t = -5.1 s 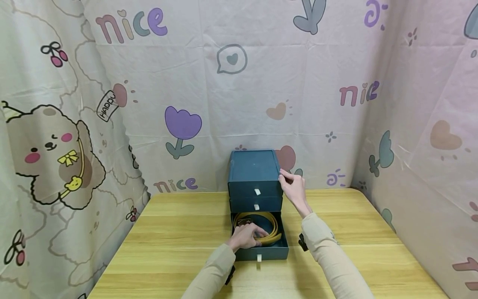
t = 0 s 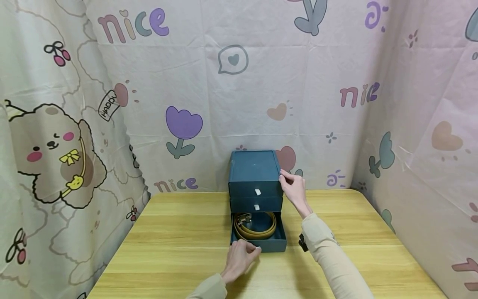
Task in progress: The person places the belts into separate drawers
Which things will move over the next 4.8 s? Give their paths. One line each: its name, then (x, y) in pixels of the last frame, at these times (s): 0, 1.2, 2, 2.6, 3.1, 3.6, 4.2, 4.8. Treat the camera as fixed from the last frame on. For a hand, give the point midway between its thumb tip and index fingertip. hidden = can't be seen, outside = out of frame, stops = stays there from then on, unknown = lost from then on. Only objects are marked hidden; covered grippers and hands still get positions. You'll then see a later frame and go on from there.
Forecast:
teal drawer with white pull tab: (258, 239) (257, 234) (257, 229) (257, 226) (257, 224) (256, 221) stops
left hand: (256, 254) (255, 248) (254, 242) (254, 237) (254, 233) (254, 230) (253, 227) (253, 225)

